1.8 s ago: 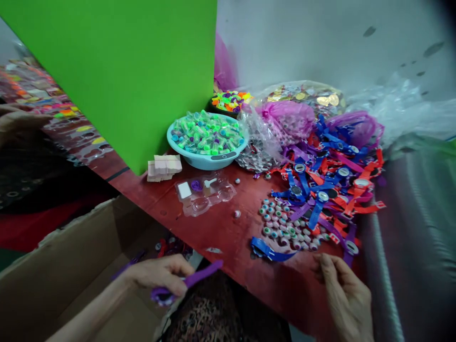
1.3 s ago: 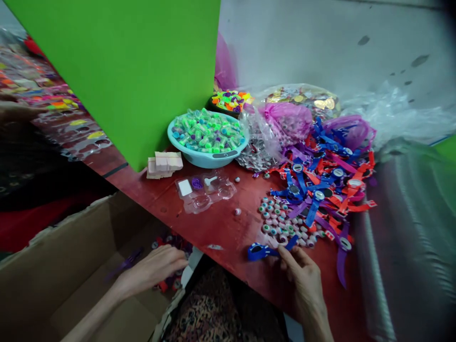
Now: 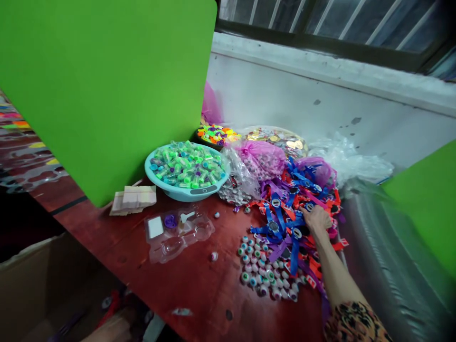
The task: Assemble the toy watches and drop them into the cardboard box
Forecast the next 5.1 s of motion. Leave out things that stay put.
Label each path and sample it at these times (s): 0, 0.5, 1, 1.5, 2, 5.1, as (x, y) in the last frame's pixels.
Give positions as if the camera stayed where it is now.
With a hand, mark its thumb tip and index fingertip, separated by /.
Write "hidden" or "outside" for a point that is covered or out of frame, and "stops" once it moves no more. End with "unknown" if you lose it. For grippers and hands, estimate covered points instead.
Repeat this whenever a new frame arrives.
blue toy watch: hidden hidden (278, 284) (269, 295) outside (243, 316)

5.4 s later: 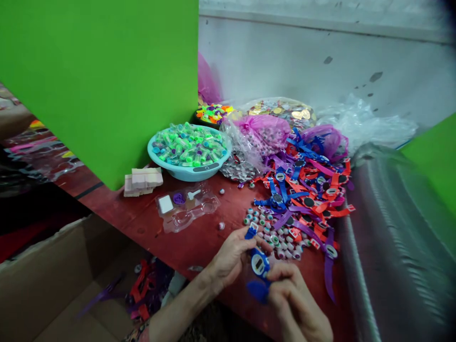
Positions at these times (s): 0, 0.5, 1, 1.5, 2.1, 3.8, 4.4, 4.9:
blue toy watch: (259, 264) (249, 255) (251, 286) (258, 291) (255, 304) hidden hidden hidden
purple toy watch: hidden hidden hidden hidden hidden hidden (270, 265) (264, 279)
left hand: (261, 241)/(264, 231) (245, 231)/(255, 227) (261, 246)/(273, 243) (255, 268)/(271, 281) (243, 279)/(263, 294) (161, 291)/(160, 295) (272, 239)/(274, 237) (272, 245)/(276, 256)
right hand: (283, 283)/(273, 296) (256, 291)/(255, 278) (259, 264)/(249, 286) (263, 261)/(262, 271) (288, 256)/(281, 273) (316, 225)/(317, 232) unknown

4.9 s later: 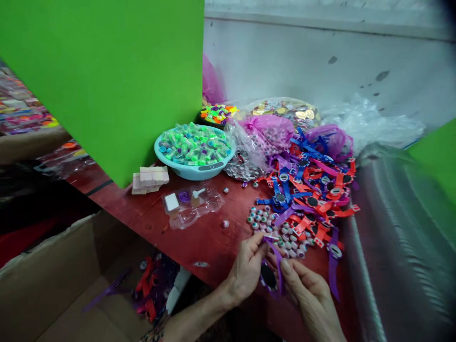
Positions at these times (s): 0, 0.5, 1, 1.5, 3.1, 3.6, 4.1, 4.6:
purple toy watch: (336, 252) (336, 252) (336, 252) (336, 252) (336, 252) (304, 276) (286, 280) (286, 292)
left hand: (278, 241)/(281, 252) (269, 239)/(279, 246) (271, 254)/(276, 271) (270, 262)/(281, 277) (207, 310)/(212, 316) (315, 266)/(322, 270) (294, 244)/(299, 241) (292, 254)/(301, 268)
right hand: (280, 266)/(273, 276) (268, 267)/(260, 273) (277, 253)/(274, 263) (303, 248)/(298, 247) (333, 274)/(339, 262) unknown

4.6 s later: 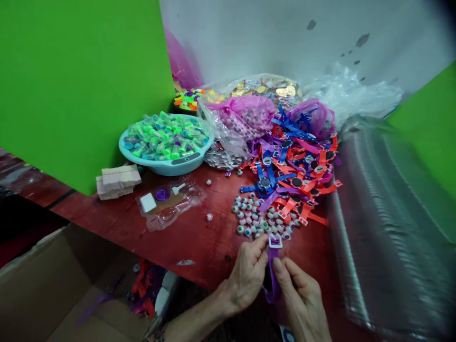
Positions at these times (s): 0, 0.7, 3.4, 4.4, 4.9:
purple toy watch: (271, 277) (283, 282) hidden hidden hidden
red toy watch: hidden hidden (246, 253) (237, 287) (238, 264)
left hand: (273, 242)/(282, 255) (275, 269)/(285, 274) (254, 220)/(267, 225) (253, 261)/(262, 276) (246, 234)/(249, 227)
right hand: (273, 266)/(276, 289) (285, 260)/(286, 244) (266, 277)/(259, 281) (279, 245)/(279, 253) (236, 305)/(224, 302)

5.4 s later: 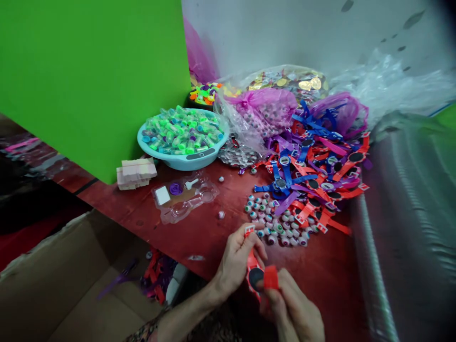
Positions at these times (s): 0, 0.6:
red toy watch: (256, 278) (265, 273)
left hand: (258, 232)/(263, 227) (268, 252)/(282, 253)
right hand: (269, 278)/(260, 296) (267, 258)/(265, 286)

